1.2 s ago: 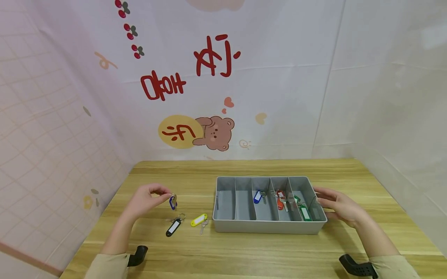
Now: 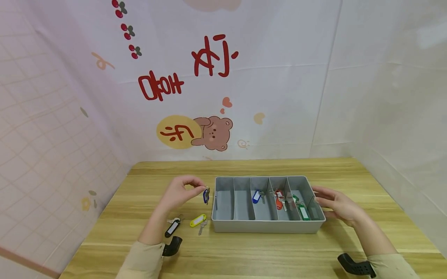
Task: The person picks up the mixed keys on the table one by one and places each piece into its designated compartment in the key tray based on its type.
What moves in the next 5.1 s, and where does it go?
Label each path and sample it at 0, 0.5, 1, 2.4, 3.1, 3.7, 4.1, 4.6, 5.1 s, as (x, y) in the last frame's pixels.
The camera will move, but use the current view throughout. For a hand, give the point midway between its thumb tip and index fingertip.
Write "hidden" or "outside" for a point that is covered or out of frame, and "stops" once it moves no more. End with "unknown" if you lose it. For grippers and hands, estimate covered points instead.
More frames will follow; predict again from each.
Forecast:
key with blue tag: (206, 196) (224, 191) (239, 189) (265, 196) (267, 198) (266, 199) (264, 204) stops
left hand: (206, 190) (224, 184) (240, 181) (267, 188) (270, 191) (269, 192) (267, 192) (266, 187) (266, 186)

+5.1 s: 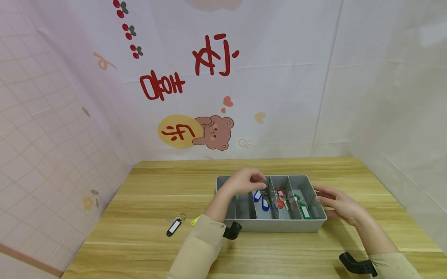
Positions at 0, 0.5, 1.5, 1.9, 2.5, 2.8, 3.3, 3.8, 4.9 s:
left hand: (267, 185) (262, 185) (240, 183) (227, 184) (213, 188) (210, 193) (205, 201) (195, 207) (185, 220)

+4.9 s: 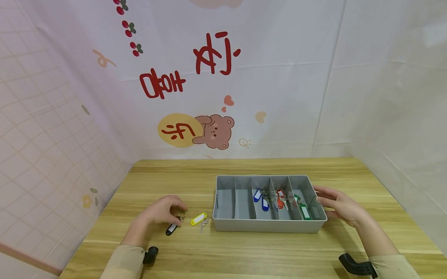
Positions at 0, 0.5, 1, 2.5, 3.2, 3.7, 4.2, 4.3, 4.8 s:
key with black tag: (172, 227) (172, 226) (173, 221) (181, 205) (189, 194) (194, 186) (201, 180) (204, 179) (218, 181)
left hand: (184, 219) (184, 219) (183, 216) (184, 197) (191, 185) (194, 176) (201, 169) (204, 169) (220, 169)

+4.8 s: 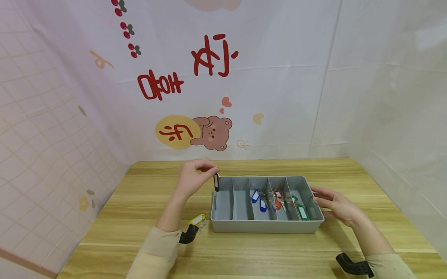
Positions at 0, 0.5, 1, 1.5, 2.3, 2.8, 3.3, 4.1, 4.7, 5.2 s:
key with black tag: (217, 181) (232, 185) (240, 191) (243, 191) (243, 194) (245, 200) stops
left hand: (218, 170) (235, 174) (244, 178) (249, 179) (246, 183) (244, 179) (243, 175) (238, 177) (229, 179) (222, 184)

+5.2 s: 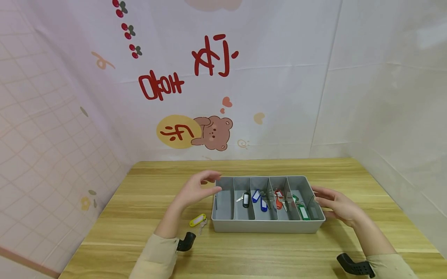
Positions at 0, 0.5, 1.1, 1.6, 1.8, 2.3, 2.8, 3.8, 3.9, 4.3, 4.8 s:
left hand: (222, 183) (215, 189) (209, 197) (205, 207) (205, 209) (206, 216) (205, 217) (204, 220) stops

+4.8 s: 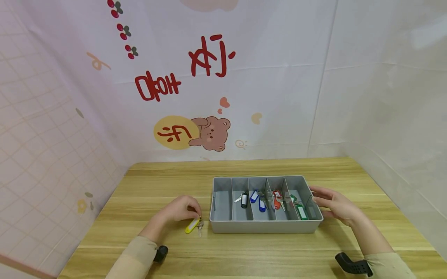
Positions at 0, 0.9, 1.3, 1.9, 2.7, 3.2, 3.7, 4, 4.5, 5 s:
key with yellow tag: (193, 225) (188, 211) (187, 204) (190, 195) (202, 190) (213, 193) (218, 197) (219, 198) (219, 198) (220, 201)
left hand: (200, 219) (190, 202) (190, 195) (193, 185) (204, 179) (215, 182) (222, 187) (223, 187) (223, 188) (223, 192)

